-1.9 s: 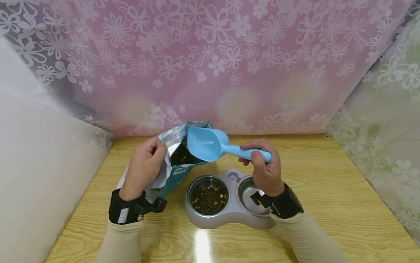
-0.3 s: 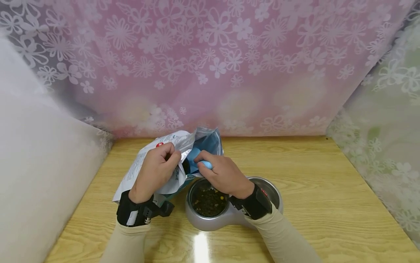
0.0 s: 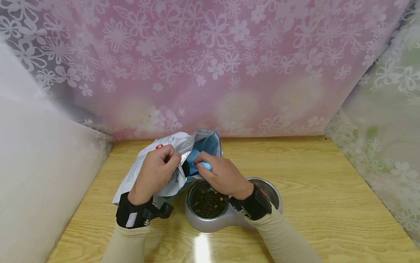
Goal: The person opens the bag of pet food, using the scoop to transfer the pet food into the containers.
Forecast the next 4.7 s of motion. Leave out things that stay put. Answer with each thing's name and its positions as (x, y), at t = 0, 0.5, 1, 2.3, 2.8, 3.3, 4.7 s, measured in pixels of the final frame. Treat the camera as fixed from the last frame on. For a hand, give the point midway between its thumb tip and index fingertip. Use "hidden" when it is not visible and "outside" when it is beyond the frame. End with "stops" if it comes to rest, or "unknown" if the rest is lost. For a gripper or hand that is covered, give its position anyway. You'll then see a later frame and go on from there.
blue plastic scoop: (194, 159) (195, 158) (196, 157) (198, 158) (198, 159) (198, 159) (208, 147)
left hand: (178, 159) (179, 159) (180, 159) (179, 160) (179, 159) (177, 159) (168, 154)
right hand: (199, 164) (200, 162) (202, 159) (207, 152) (212, 148) (214, 146) (239, 134)

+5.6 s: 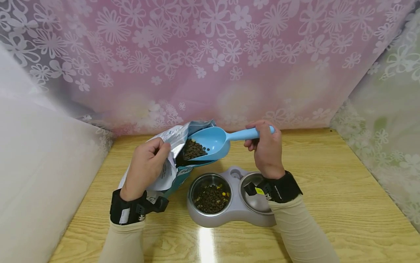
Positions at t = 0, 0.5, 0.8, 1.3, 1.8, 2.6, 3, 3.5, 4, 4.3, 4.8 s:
blue plastic scoop: (217, 141) (222, 140) (223, 139) (223, 139) (227, 138) (270, 155) (268, 160) stops
teal and white pet food bag: (167, 162) (168, 162) (168, 162) (167, 162) (167, 162) (173, 159) stops
right hand: (254, 126) (263, 125) (265, 124) (264, 124) (267, 122) (296, 117) (292, 121) (287, 126) (283, 128) (283, 130) (289, 126)

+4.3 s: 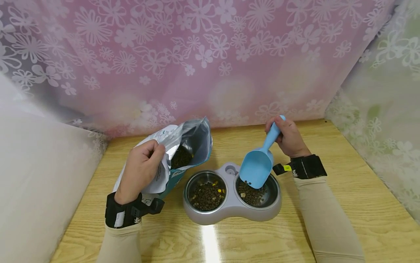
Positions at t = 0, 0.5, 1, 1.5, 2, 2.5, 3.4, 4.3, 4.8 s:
blue plastic scoop: (261, 159) (261, 158) (248, 134) (238, 139) (226, 153) (227, 154) (219, 154) stops
teal and white pet food bag: (165, 161) (164, 161) (164, 162) (163, 162) (164, 162) (164, 162) (159, 163) (128, 164) (134, 166)
left hand: (162, 153) (162, 153) (161, 154) (162, 154) (161, 153) (161, 153) (181, 168) (112, 155) (122, 154)
right hand: (274, 125) (280, 122) (269, 118) (242, 145) (249, 172) (243, 174) (207, 160) (153, 131) (136, 142)

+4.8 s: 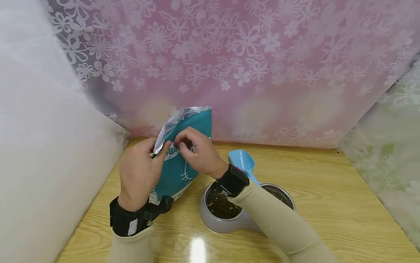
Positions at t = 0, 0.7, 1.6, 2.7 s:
left hand: (169, 149) (165, 144) (163, 137) (156, 133)
right hand: (181, 141) (187, 125) (201, 119) (207, 114)

